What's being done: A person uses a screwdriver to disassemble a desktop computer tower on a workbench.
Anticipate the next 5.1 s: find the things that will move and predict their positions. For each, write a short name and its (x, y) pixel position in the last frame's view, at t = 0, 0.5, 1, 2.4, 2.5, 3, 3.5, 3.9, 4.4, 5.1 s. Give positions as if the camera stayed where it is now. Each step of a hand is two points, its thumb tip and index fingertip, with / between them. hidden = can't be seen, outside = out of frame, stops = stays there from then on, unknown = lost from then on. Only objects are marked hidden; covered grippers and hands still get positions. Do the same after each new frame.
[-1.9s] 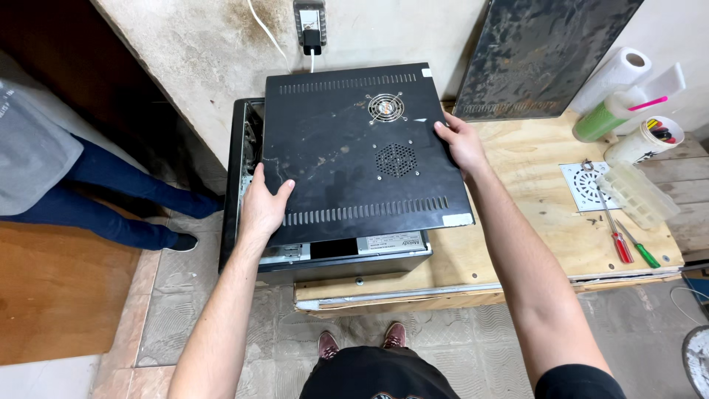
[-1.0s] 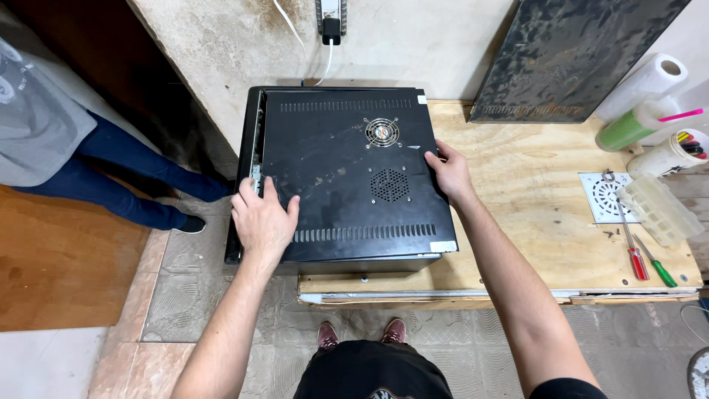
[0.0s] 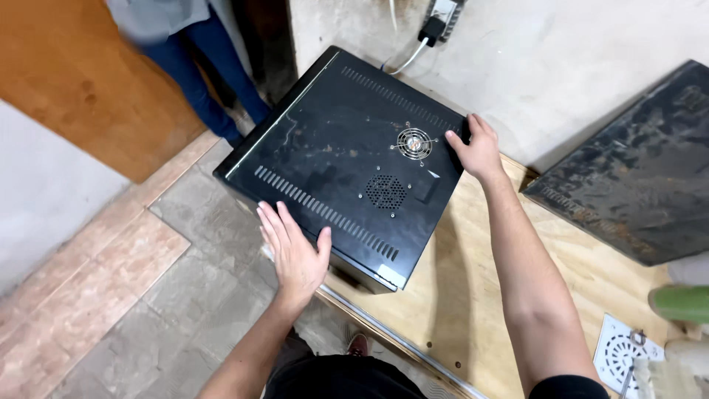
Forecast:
black vented side panel with fan grille: (352, 161) (372, 181) (395, 195) (470, 238) (472, 240) (473, 233) (472, 228) (471, 221) (471, 218) (463, 222)
black desktop computer tower: (346, 172) (376, 193) (398, 212) (469, 273) (471, 275) (467, 265) (464, 258) (465, 248) (469, 241) (467, 235)
left hand: (327, 230)/(280, 204) (350, 254)/(311, 249) (344, 256)/(310, 246) (394, 259)/(389, 209) (385, 290)/(384, 241) (379, 291)/(375, 242) (374, 279)/(374, 236) (380, 277)/(375, 237) (434, 283)/(414, 232) (482, 199)/(470, 166)
right hand: (448, 130)/(468, 113) (481, 144)/(488, 137) (531, 184)/(523, 178) (515, 362)/(560, 346) (517, 362)/(564, 344) (512, 352)/(558, 335) (523, 355)/(552, 333) (531, 345)/(558, 324) (520, 318)/(552, 298) (522, 205)/(548, 185)

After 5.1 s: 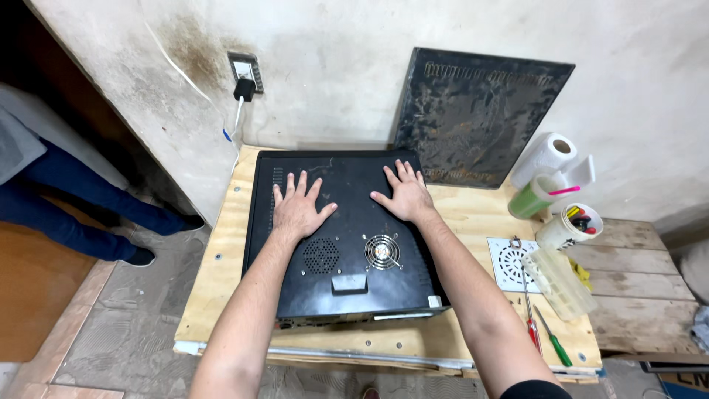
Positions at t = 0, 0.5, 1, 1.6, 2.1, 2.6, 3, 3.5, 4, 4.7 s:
red-handled screwdriver: (530, 313) (530, 313) (530, 313) (530, 313) (530, 313) (530, 313) (530, 313) (530, 313) (527, 313) (521, 331)
left hand: (335, 203)/(319, 181) (337, 186)/(323, 165) (335, 185)/(321, 166) (313, 284)/(305, 255) (289, 315)/(268, 275) (289, 312)/(267, 278) (298, 311)/(300, 300) (490, 332)/(492, 330) (516, 317)/(512, 315) (486, 283)/(492, 284)
right hand: (372, 193)/(386, 168) (370, 190)/(385, 166) (387, 236)/(390, 212) (423, 285)/(431, 260) (435, 298)/(441, 270) (429, 298)/(439, 270) (435, 307)/(451, 279) (517, 335)/(515, 330) (520, 336)/(527, 331) (532, 362)/(531, 352)

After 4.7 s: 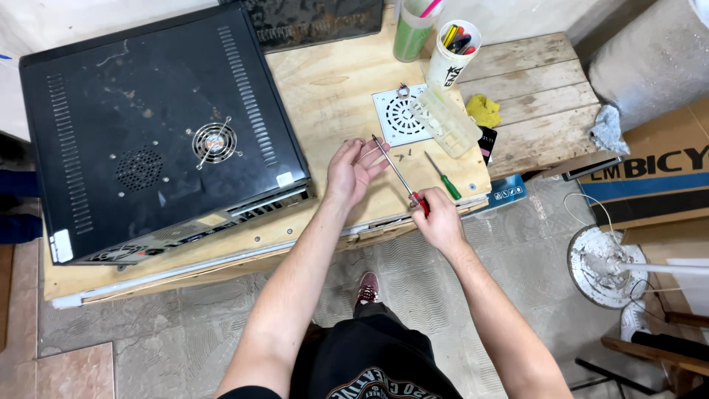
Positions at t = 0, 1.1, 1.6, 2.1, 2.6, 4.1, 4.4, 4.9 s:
red-handled screwdriver: (403, 181) (347, 257) (341, 242) (325, 240) (320, 236) (311, 258) (305, 257) (304, 233)
small metal screw: (374, 137) (309, 207) (296, 200) hidden hidden hidden hidden (268, 194)
left hand: (359, 142)/(364, 142) (307, 204)/(312, 203) (282, 199)/(282, 194) (257, 169)/(242, 142) (261, 172)/(245, 144) (298, 209)/(295, 199) (297, 208)/(295, 193) (310, 214)/(315, 211)
right hand: (418, 206)/(417, 197) (371, 286)/(372, 276) (359, 267)/(366, 256) (342, 264)/(348, 251) (335, 261)/(342, 248) (316, 260)/(306, 267) (313, 283)/(322, 266) (308, 269)/(323, 260)

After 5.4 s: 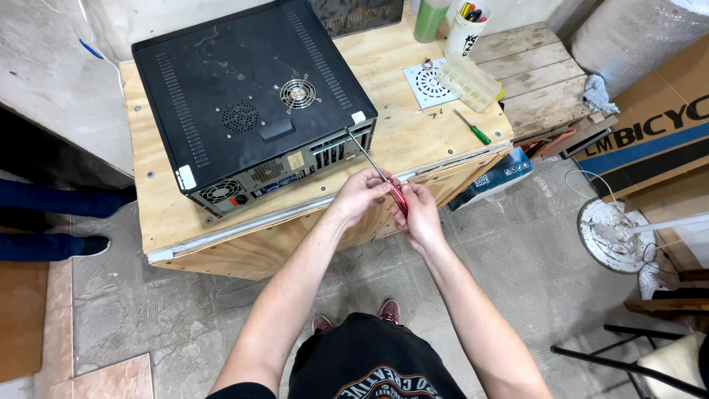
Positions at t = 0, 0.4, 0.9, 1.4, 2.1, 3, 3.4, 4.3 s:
red-handled screwdriver: (379, 172) (380, 169) (374, 172) (375, 178) (376, 172) (449, 169) (483, 156) (444, 154)
small metal screw: hidden hidden hidden hidden hidden (435, 112) (428, 113) (409, 117)
left hand: (394, 184)/(392, 174) (392, 182)/(393, 172) (391, 179)/(390, 173) (391, 179)/(385, 176) (387, 179)/(386, 170) (427, 145)/(424, 145) (432, 119)/(431, 117) (406, 118)/(408, 113)
right hand: (405, 185)/(400, 186) (407, 186)/(399, 188) (395, 193)/(401, 186) (380, 207)/(394, 199) (407, 185)/(390, 203) (456, 193)/(454, 193) (494, 176)/(492, 175) (459, 178)/(458, 171)

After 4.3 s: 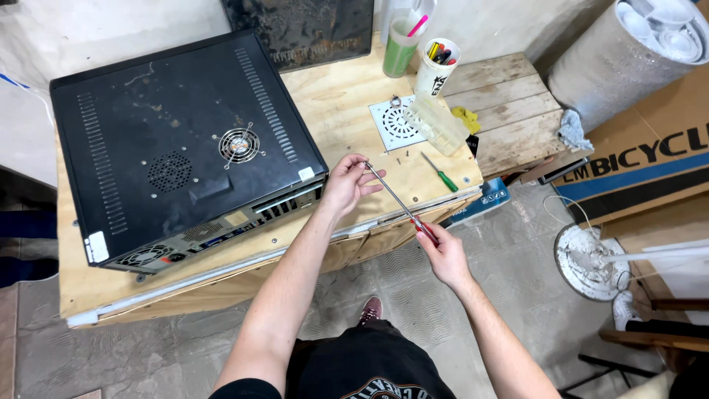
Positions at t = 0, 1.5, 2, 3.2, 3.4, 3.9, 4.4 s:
red-handled screwdriver: (403, 206) (185, 319) (173, 308) (187, 299) (196, 300) (194, 297) (181, 305)
small metal screw: (367, 164) (165, 250) (165, 239) (127, 265) (144, 257) (142, 257) (161, 246)
left hand: (364, 164)/(367, 159) (168, 247)/(178, 240) (165, 237)/(175, 230) (181, 268)/(194, 268) (183, 280)/(202, 271) (185, 274)/(202, 275) (158, 236)/(173, 236)
right hand: (418, 234)/(418, 225) (207, 364)/(227, 343) (195, 352)/(209, 333) (193, 348)/(201, 334) (205, 333)/(219, 326) (200, 336)/(215, 322) (195, 333)/(204, 321)

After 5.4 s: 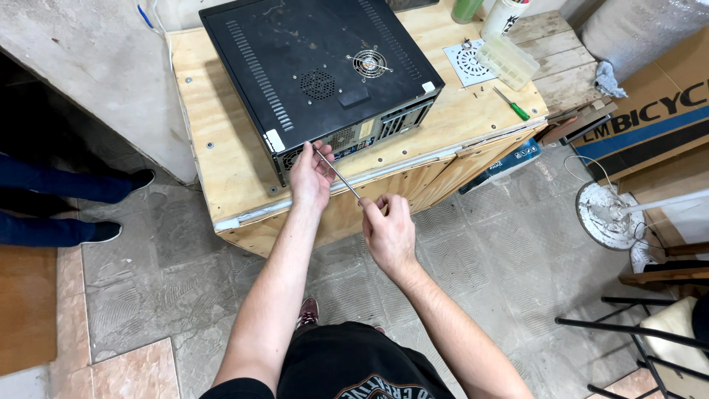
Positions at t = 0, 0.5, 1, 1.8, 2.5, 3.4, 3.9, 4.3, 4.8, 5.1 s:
red-handled screwdriver: (346, 183) (369, 193) (419, 200) (442, 143) (442, 141) stops
small metal screw: (312, 145) (336, 160) (380, 162) (417, 96) stops
left hand: (307, 143)/(320, 142) (333, 159)/(344, 158) (382, 162)/(391, 161) (416, 112)/(415, 111) stops
right hand: (369, 212)/(363, 203) (393, 218)/(389, 214) (443, 229)/(442, 224) (457, 160)/(456, 156) (459, 157)/(457, 153) (462, 152)/(459, 150) stops

